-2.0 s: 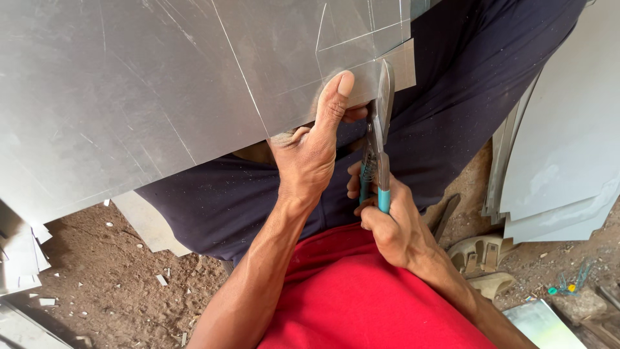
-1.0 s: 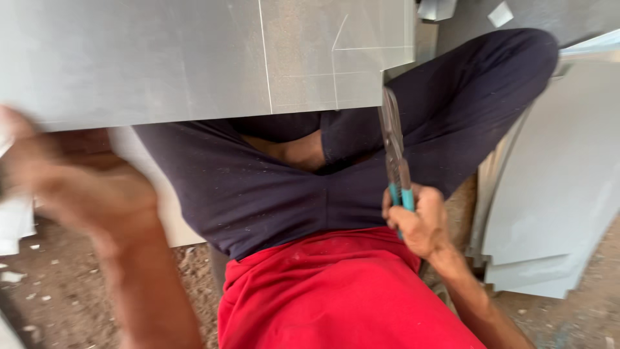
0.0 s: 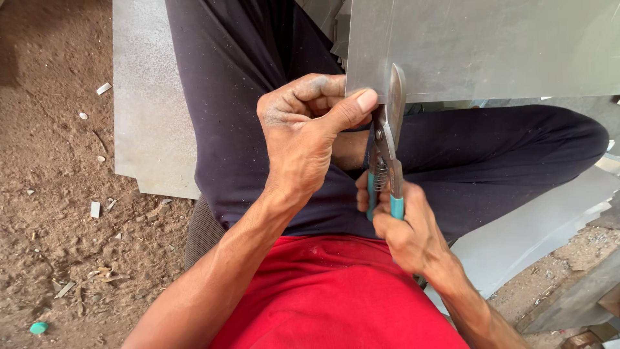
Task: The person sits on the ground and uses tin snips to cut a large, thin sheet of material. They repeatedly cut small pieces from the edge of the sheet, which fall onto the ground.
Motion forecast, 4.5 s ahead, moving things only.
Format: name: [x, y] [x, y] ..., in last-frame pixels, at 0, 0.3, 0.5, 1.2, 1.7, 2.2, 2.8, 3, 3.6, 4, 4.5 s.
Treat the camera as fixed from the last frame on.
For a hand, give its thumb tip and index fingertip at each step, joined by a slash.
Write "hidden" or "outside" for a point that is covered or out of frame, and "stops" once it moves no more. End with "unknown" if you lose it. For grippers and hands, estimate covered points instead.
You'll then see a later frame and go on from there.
tin snips with teal handles: [387, 145] [397, 162] [428, 179] [542, 165] [498, 178] [461, 194] [443, 209] outside stops
scribed gray metal sheet: [484, 48] [498, 55] [493, 48] [319, 32] [328, 12] outside outside stops
left hand: [362, 100]/[355, 94] [396, 22]/[365, 57] outside/[390, 39] [474, 104]/[470, 89] [479, 104]/[464, 91] [482, 78]/[469, 56] outside outside outside outside outside
right hand: [381, 216]/[363, 192] [380, 211]/[379, 212] [415, 222]/[396, 202] [425, 218]/[414, 180] [439, 209]/[436, 203] [414, 208]/[406, 192] [429, 190]/[452, 163] [365, 265]/[371, 201] outside/[274, 290] outside/[212, 206] [311, 187]/[364, 21]

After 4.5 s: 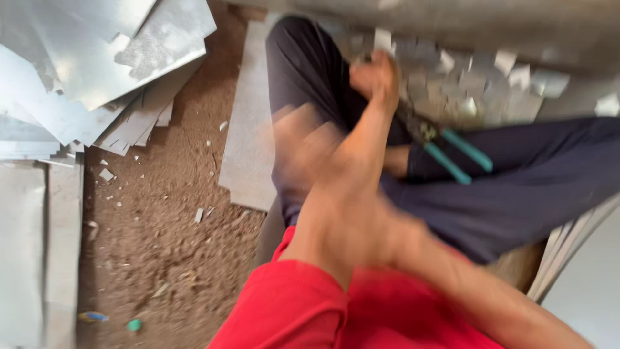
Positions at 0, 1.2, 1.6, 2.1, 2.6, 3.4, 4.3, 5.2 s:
tin snips with teal handles: [432, 138] [461, 142] [419, 172] [403, 144] [410, 155] [471, 154] [474, 159] [377, 144]
scratched gray metal sheet: hidden outside [491, 30] [465, 55] [467, 62] [330, 76] [335, 59] [447, 64]
left hand: [360, 66]/[351, 61] outside [364, 86]/[368, 85] [360, 87]/[365, 87] [367, 22]/[361, 65] [455, 110]/[456, 112] [449, 102]/[441, 94] [341, 97]/[341, 95]
right hand: [311, 114]/[344, 55] [444, 196]/[434, 183] [424, 222]/[407, 203] [402, 196]/[385, 175] [410, 204]/[406, 206] [450, 207]/[437, 182] [456, 210]/[451, 206] [374, 193]/[366, 172]

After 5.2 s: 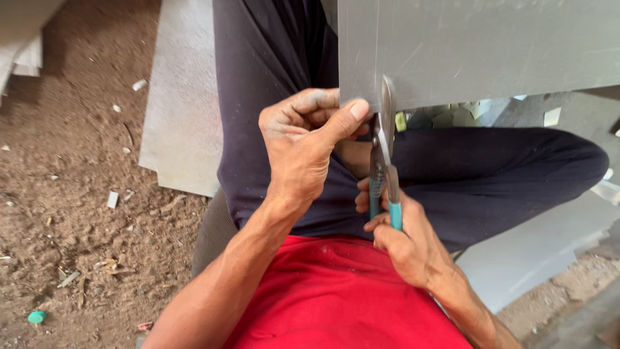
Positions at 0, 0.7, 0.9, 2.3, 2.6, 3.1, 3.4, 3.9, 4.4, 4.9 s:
tin snips with teal handles: [384, 160] [405, 178] [466, 190] [474, 206] [477, 193] [391, 159] [388, 142] [392, 143] [443, 192] [459, 183]
scratched gray metal sheet: [480, 48] [465, 47] [362, 12] [373, 15] [390, 19] [513, 40] [495, 38] [522, 44] [364, 42] [388, 48]
left hand: [358, 108]/[354, 99] [381, 17]/[377, 67] [482, 104]/[475, 104] [349, 95]/[341, 89] [190, 63]/[210, 63] [358, 86]/[364, 80] [359, 87]/[362, 82] outside/[376, 24] [467, 131]/[465, 126] [476, 136]/[473, 128]
right hand: [381, 232]/[364, 190] [413, 233]/[393, 209] [429, 241]/[418, 200] [455, 237]/[446, 228] [439, 236]/[428, 224] [388, 228]/[358, 191] [390, 224]/[363, 185] [405, 216]/[387, 207] [421, 249]/[404, 208] [437, 232]/[423, 225]

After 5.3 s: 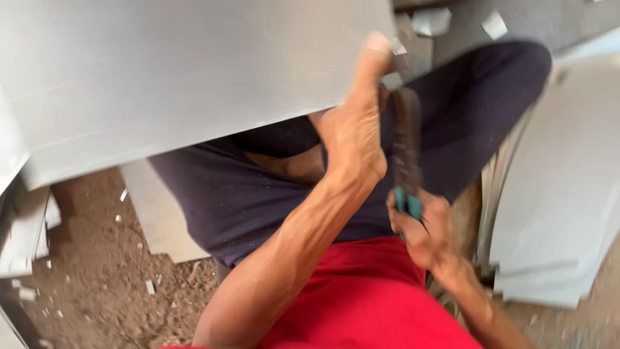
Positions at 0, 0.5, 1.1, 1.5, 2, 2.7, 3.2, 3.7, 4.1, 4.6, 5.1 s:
tin snips with teal handles: [407, 160] [381, 164] [311, 141] [323, 139] [390, 167] [390, 137] [384, 138] [402, 121] [354, 147] [361, 145] [332, 161]
scratched gray metal sheet: [189, 68] [208, 72] [221, 68] [215, 61] [185, 64] [210, 78] [115, 68] [48, 16] outside outside outside
left hand: [371, 58]/[352, 58] [24, 185]/[72, 149] [225, 130]/[232, 117] [232, 136]/[237, 125] [284, 85]/[298, 103] [369, 91]/[368, 80] [335, 73]/[330, 80] [307, 88]/[290, 59] [58, 206]/[66, 206] outside [207, 125]/[199, 106]
right hand: [400, 209]/[393, 203] [387, 219]/[379, 218] [333, 209]/[318, 179] [349, 197]/[343, 196] [385, 222]/[366, 188] [386, 198]/[370, 176] [403, 183]/[401, 176] [398, 179]/[385, 167] [363, 189]/[352, 179] [366, 192]/[353, 183] [353, 207]/[343, 199]

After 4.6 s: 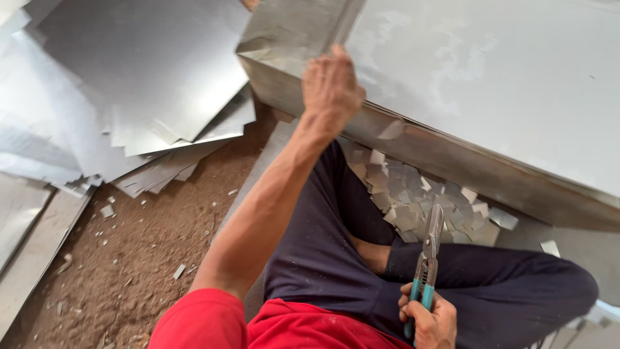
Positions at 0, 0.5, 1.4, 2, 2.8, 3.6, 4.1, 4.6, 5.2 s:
tin snips with teal handles: [427, 267] [403, 259] [404, 240] [447, 285] [443, 278] [419, 287] [392, 240] [393, 239] [438, 290]
pale gray metal sheet with white patches: [494, 78] [480, 138] [478, 190] [346, 156] [341, 162] [457, 196] [478, 210] [470, 210] [340, 166]
left hand: [345, 83]/[340, 67] [366, 177]/[364, 167] [375, 183]/[376, 185] [433, 217]/[435, 218] [462, 203]/[452, 202] [363, 177]/[363, 182] [377, 189]/[377, 189] [378, 173]/[374, 180] [444, 214]/[444, 217]
right hand: [412, 306]/[402, 292] [402, 303]/[394, 294] [397, 283]/[391, 282] [417, 320]/[410, 290] [434, 311]/[429, 309] [415, 332]/[406, 323] [378, 286]/[372, 258] [380, 276]/[374, 275] [411, 326]/[404, 293]

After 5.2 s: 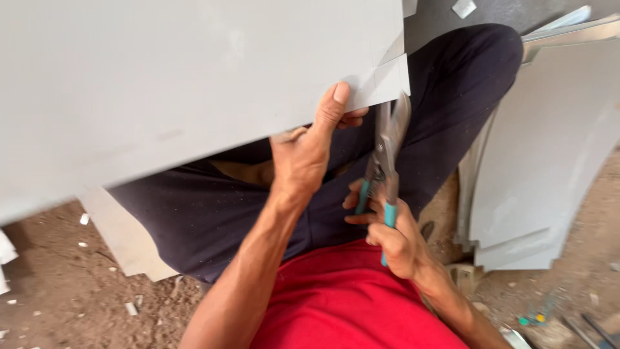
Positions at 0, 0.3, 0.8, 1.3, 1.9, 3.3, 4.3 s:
tin snips with teal handles: [386, 167] [377, 152] [374, 150] [349, 150] [362, 164] [325, 161] [392, 140]
pale gray metal sheet with white patches: [189, 82] [197, 84] [203, 74] [223, 40] [254, 40] [281, 37] [215, 76]
left hand: [339, 91]/[343, 87] [353, 102]/[352, 90] [345, 89]/[327, 79] [330, 105]/[304, 74] [228, 111]/[223, 100] [133, 57]/[191, 101] [369, 92]/[369, 81]
right hand: [377, 232]/[355, 191] [365, 221]/[347, 174] [362, 197]/[364, 200] [370, 212]/[367, 207] [368, 215]/[363, 216] [355, 205]/[342, 199] [379, 204]/[368, 197]

